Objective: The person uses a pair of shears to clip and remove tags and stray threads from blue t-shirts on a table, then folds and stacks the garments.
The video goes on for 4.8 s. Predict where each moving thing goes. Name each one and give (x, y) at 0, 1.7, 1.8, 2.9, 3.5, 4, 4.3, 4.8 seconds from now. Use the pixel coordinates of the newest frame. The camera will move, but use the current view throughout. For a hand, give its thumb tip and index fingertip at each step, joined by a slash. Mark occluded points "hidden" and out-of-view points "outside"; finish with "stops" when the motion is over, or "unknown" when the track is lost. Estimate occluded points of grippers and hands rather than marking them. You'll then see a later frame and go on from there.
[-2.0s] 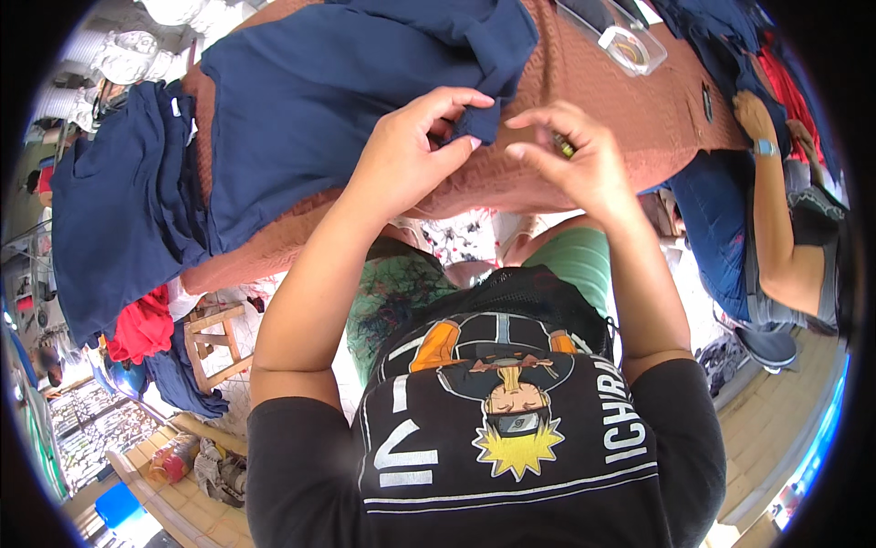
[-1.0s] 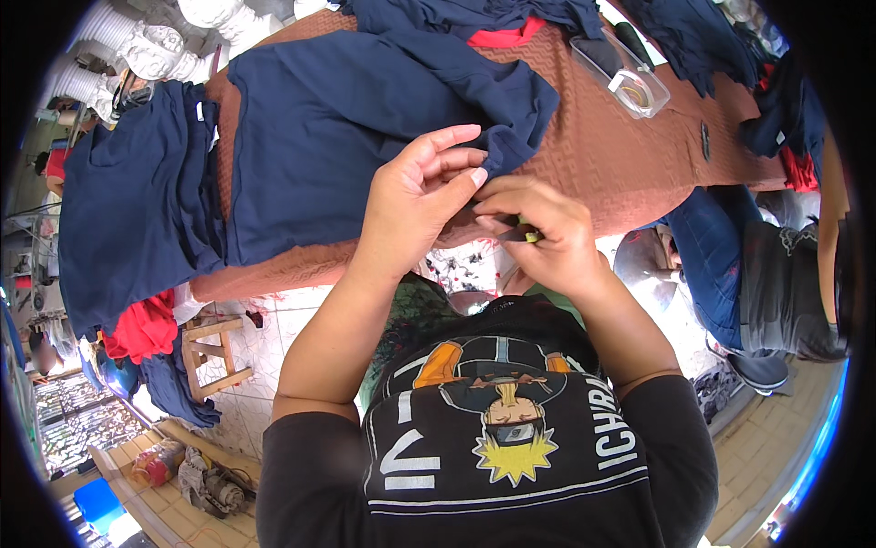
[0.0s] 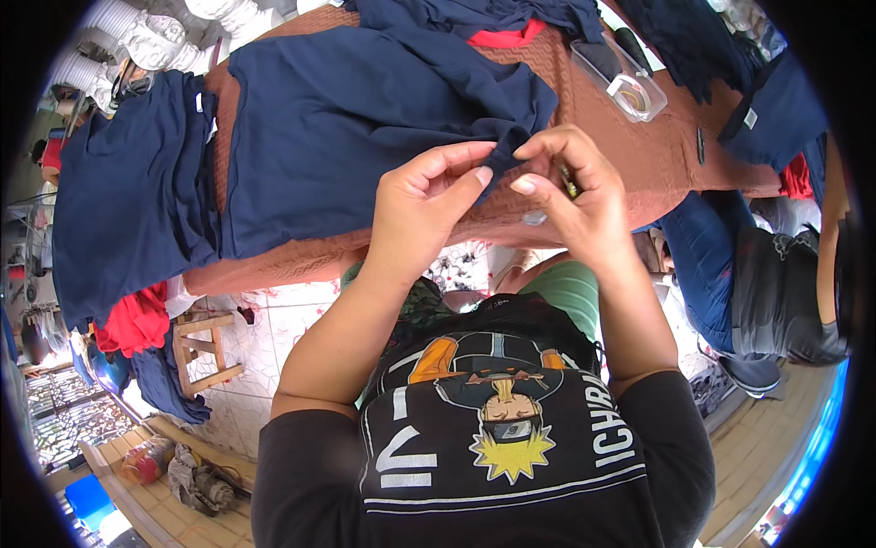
navy blue t-shirt with logo: (372, 121) (375, 124) (375, 124) (408, 141) (408, 141) (408, 141) (408, 141) (379, 112)
yellow-handled thread snips: (565, 181) (530, 181) (530, 180) (663, 153) (690, 172) (698, 177) (691, 174) (611, 154)
left hand: (485, 174)/(485, 145) (490, 192)/(500, 168) (490, 192)/(500, 168) (445, 186)/(478, 132) (572, 366)/(572, 331) (568, 362)/(567, 330) (570, 346)/(578, 307) (554, 100)/(546, 91)
right hand: (512, 184)/(528, 149) (549, 192)/(535, 165) (551, 191)/(537, 164) (623, 141)/(636, 109) (669, 167)/(682, 142) (678, 173)/(692, 149) (671, 171)/(685, 147) (583, 140)/(584, 150)

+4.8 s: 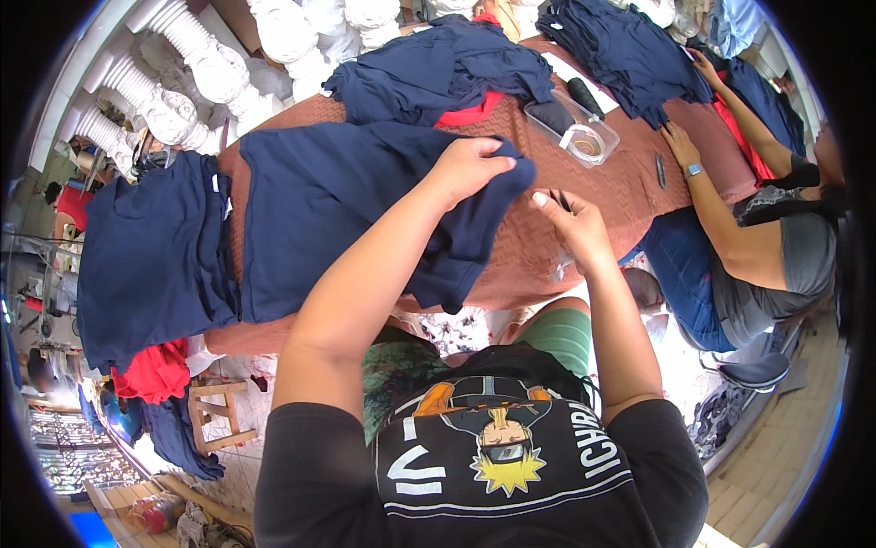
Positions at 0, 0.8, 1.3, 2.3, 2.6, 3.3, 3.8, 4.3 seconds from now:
navy blue t-shirt with logo: (363, 199) (361, 117) (402, 199) (382, 206) (385, 209) (393, 209) (393, 210) (392, 219)
yellow-handled thread snips: (561, 203) (639, 67) (621, 165) (537, 182) (500, 235) (475, 257) (473, 252) (471, 263)
left hand: (507, 165)/(503, 158) (226, 142)/(200, 125) (375, 236)/(381, 216) (387, 262)/(372, 247) (417, 241)/(427, 225) (432, 265)/(441, 250) (439, 264)/(439, 256) (437, 254)/(435, 253)
right hand: (533, 197)/(539, 205) (636, 14)/(641, 22) (589, 170)/(578, 163) (523, 181)/(520, 163) (480, 235)/(477, 225) (457, 258)/(460, 252) (455, 254)/(459, 245) (463, 270)/(466, 256)

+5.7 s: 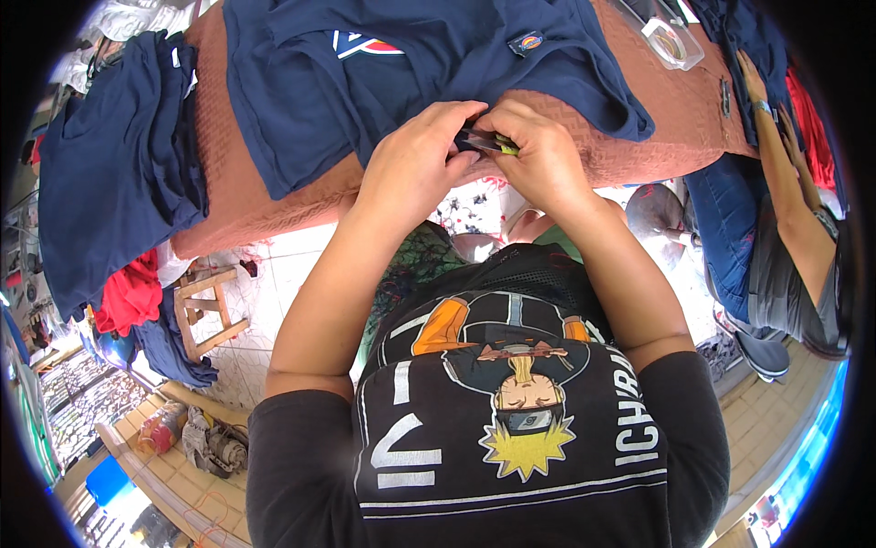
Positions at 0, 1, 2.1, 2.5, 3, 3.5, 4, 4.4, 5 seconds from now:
yellow-handled thread snips: (493, 142) (530, 133) (550, 118) (511, 152) (514, 151) (518, 155) (524, 143) (519, 142) (547, 127)
left hand: (469, 153)/(478, 108) (478, 120)/(469, 123) (486, 176)/(497, 121) (465, 149)/(463, 135) (466, 122)/(461, 135) (457, 142)/(459, 140) (461, 136)/(458, 139) (466, 138)/(461, 138) (428, 166)/(406, 185)
right hand: (493, 147)/(483, 127) (516, 144)/(515, 125) (526, 130)/(525, 107) (486, 166)/(484, 135) (507, 158)/(495, 138) (513, 159)/(499, 140) (506, 147)/(505, 127) (499, 148)/(497, 135) (527, 136)/(524, 119)

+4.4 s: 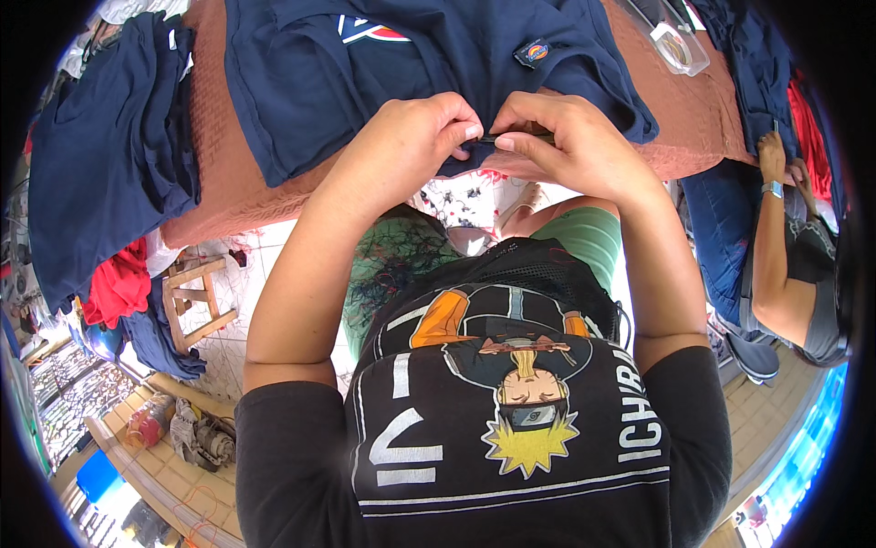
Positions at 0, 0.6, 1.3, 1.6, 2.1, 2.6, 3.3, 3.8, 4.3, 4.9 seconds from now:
navy blue t-shirt with logo: (418, 62) (424, 62) (422, 62) (422, 64) (423, 61) (437, 63) (423, 78) stops
yellow-handled thread snips: (527, 137) (557, 123) (517, 157) (532, 151) (527, 153) (615, 110) (528, 111) stops
left hand: (473, 130)/(467, 129) (443, 156)/(414, 175) (477, 177)/(467, 161) (482, 140)/(471, 132) (480, 135)/(471, 132) (387, 122)/(396, 174) (396, 259)/(386, 248) (440, 185)/(463, 159) (379, 318)/(374, 303) (444, 216)/(429, 200)
right hand: (506, 142)/(505, 129) (536, 132)/(533, 114) (510, 167)/(492, 142) (518, 161)/(505, 134) (523, 164)/(514, 140) (603, 117)/(598, 88) (510, 119)/(513, 94) stops

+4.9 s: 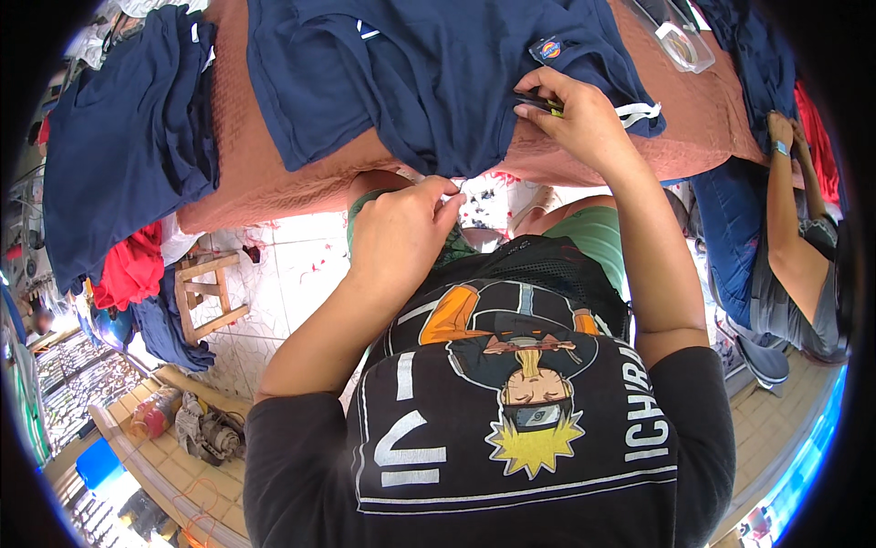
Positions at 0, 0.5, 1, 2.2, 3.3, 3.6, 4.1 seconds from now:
yellow-handled thread snips: (541, 103) (505, 187) (519, 159) (529, 142) (525, 141) (528, 132) (522, 141)
left hand: (457, 204)/(443, 189) (454, 205)/(446, 195) (467, 183)/(460, 131) (366, 228)/(351, 220) (464, 130)/(464, 121) (465, 114)/(465, 117) (469, 113)/(468, 119)
right hand: (523, 110)/(527, 86) (501, 190)/(479, 168) (500, 166)/(492, 149) (512, 162)/(508, 130) (489, 142)/(493, 140) (511, 147)/(511, 115) (507, 156)/(502, 131)

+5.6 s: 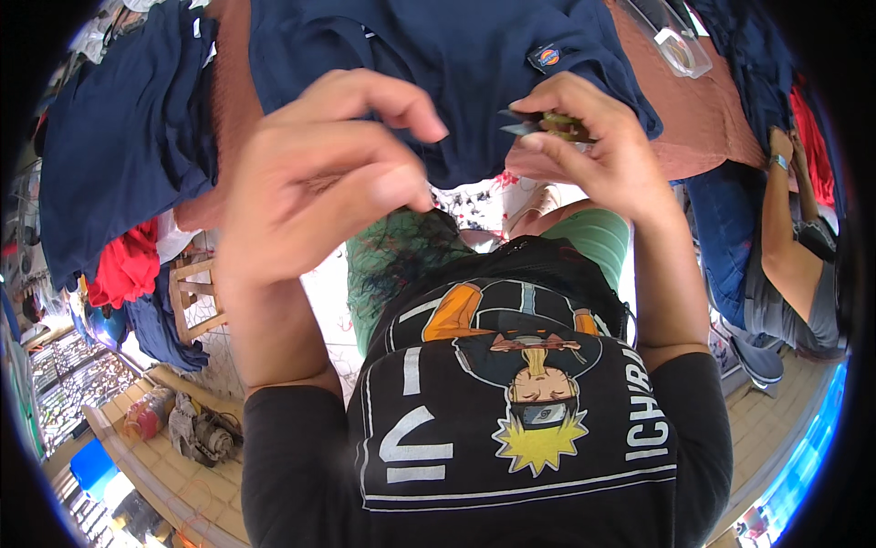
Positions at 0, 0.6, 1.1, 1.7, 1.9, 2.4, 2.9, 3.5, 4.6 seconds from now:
navy blue t-shirt with logo: (438, 71) (438, 71) (419, 38) outside outside outside outside (435, 3) (438, 0)
yellow-handled thread snips: (545, 125) (574, 107) (554, 114) (611, 36) (608, 40) (555, 64) (592, 113) (576, 107) (604, 97)
left hand: (419, 179)/(415, 192) (427, 214)/(400, 196) (489, 144)/(461, 83) (465, 71)/(472, 95) (460, 70)/(473, 98) (529, 106)/(530, 89) (516, 105)/(511, 87) (509, 114)/(510, 97) (518, 122)/(517, 110)
right hand: (530, 141)/(526, 115) (549, 122)/(549, 89) (536, 131)/(536, 105) (563, 18)/(569, 39) (563, 24)/(568, 45) (507, 71)/(504, 67) (549, 85)/(554, 79) (571, 123)/(567, 84) (586, 120)/(583, 75)

